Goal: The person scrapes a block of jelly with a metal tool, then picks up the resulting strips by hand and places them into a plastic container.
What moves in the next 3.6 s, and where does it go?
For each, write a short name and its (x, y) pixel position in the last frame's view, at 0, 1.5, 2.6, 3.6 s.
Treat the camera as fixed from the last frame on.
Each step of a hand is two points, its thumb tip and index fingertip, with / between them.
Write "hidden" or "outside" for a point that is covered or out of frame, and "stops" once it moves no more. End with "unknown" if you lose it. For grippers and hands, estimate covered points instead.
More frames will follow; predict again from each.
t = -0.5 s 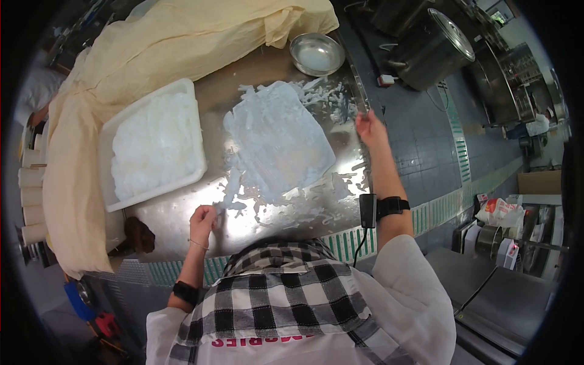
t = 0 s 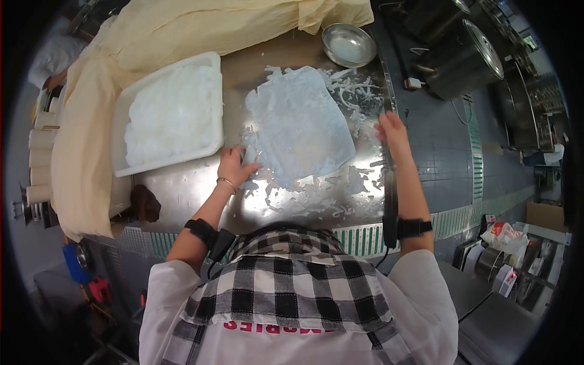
left hand: (251, 164)/(242, 151) (264, 134)/(249, 124) (306, 133)/(300, 131) (304, 123)/(309, 114)
right hand: (383, 115)/(385, 115) (334, 142)/(342, 131) (315, 119)/(311, 121) (314, 126)/(310, 123)

